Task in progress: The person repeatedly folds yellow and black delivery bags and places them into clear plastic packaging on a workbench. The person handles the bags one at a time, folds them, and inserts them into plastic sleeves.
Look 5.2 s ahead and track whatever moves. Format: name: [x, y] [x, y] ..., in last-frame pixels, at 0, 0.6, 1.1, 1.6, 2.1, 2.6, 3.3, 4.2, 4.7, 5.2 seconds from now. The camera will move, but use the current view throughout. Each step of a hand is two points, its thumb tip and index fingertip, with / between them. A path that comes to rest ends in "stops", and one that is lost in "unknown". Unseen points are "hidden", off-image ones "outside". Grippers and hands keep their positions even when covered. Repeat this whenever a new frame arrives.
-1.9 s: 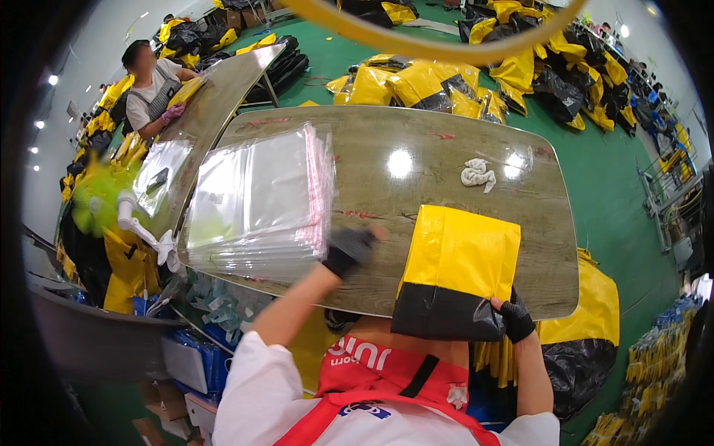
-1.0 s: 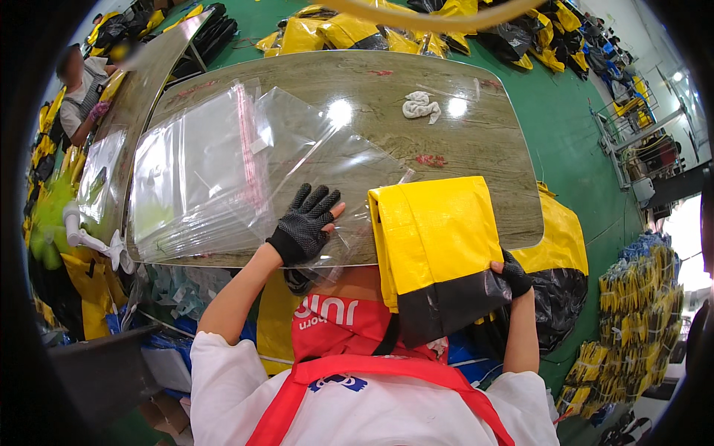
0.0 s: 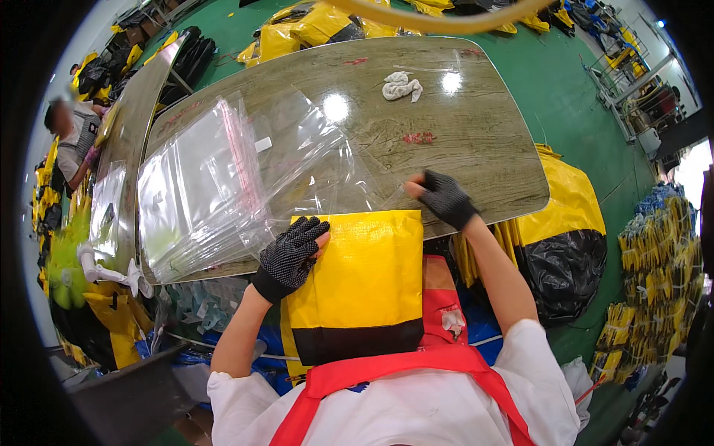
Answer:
folded yellow and black bag: [357, 284] [358, 283] [351, 286] [347, 286] [345, 287] [368, 291] [379, 290] [370, 297] [372, 297] [372, 289]
clear plastic sleeve: [324, 184] [346, 173] [333, 182] [342, 172] [343, 189] [371, 216] [383, 225] [365, 251] [370, 247] [368, 256]
left hand: [315, 250]/[329, 231] [303, 252]/[284, 221] [288, 259]/[274, 232] [296, 244]/[273, 212] [293, 268]/[280, 242] [314, 284]/[320, 270] [337, 310]/[327, 290] [319, 294]/[325, 273] [324, 292]/[327, 270] [341, 359]/[339, 322]
right hand: [402, 199]/[407, 193] [406, 226]/[410, 221] [419, 215]/[416, 213] [418, 227]/[416, 223] [414, 258]/[412, 255] [413, 310]/[405, 292] [427, 315]/[419, 289] [422, 316]/[414, 297] [427, 280]/[422, 268] [422, 356]/[431, 302]

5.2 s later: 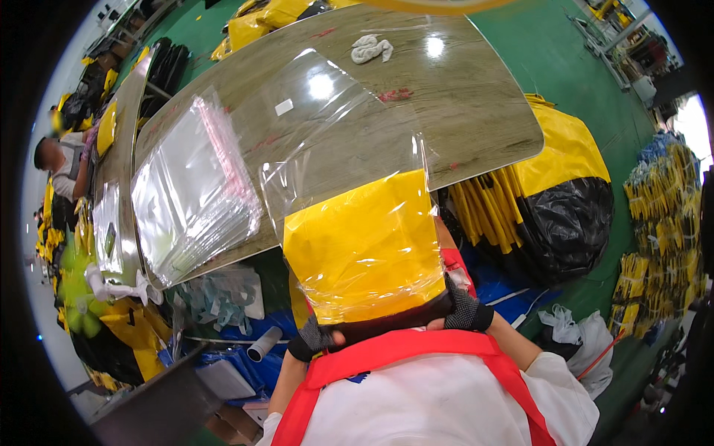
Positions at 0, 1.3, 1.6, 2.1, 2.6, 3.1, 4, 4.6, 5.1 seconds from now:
folded yellow and black bag: [366, 256] [411, 43] [430, 121] [409, 102] [411, 184] [366, 228] [361, 222] [366, 204] [391, 226]
clear plastic sleeve: [355, 223] [397, 34] [414, 111] [409, 102] [407, 127] [363, 205] [357, 203] [366, 204] [391, 226]
left hand: [345, 334]/[339, 296] [432, 174]/[420, 144] [430, 192]/[434, 108] [320, 90]/[322, 67] unknown
right hand: [426, 321]/[429, 262] [512, 111]/[497, 89] [495, 142]/[491, 91] [513, 72]/[493, 71] unknown

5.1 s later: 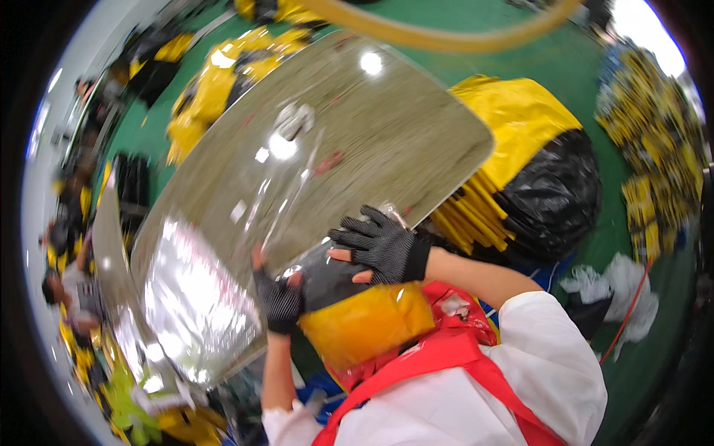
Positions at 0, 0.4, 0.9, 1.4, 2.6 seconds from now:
folded yellow and black bag: [359, 307] [269, 208] [282, 48] hidden hidden
clear plastic sleeve: [359, 307] [272, 209] [282, 48] hidden hidden
unfolded yellow and black bag: [530, 156] [531, 150] [567, 118] [461, 231] [317, 220]
left hand: [288, 276]/[261, 254] [172, 231]/[203, 208] [282, 142]/[324, 152] [271, 147]/[274, 127] [200, 288]/[179, 281]
right hand: [363, 271]/[346, 246] [466, 166]/[473, 157] [527, 161]/[527, 145] [373, 387]/[361, 379] [426, 106]/[442, 98]

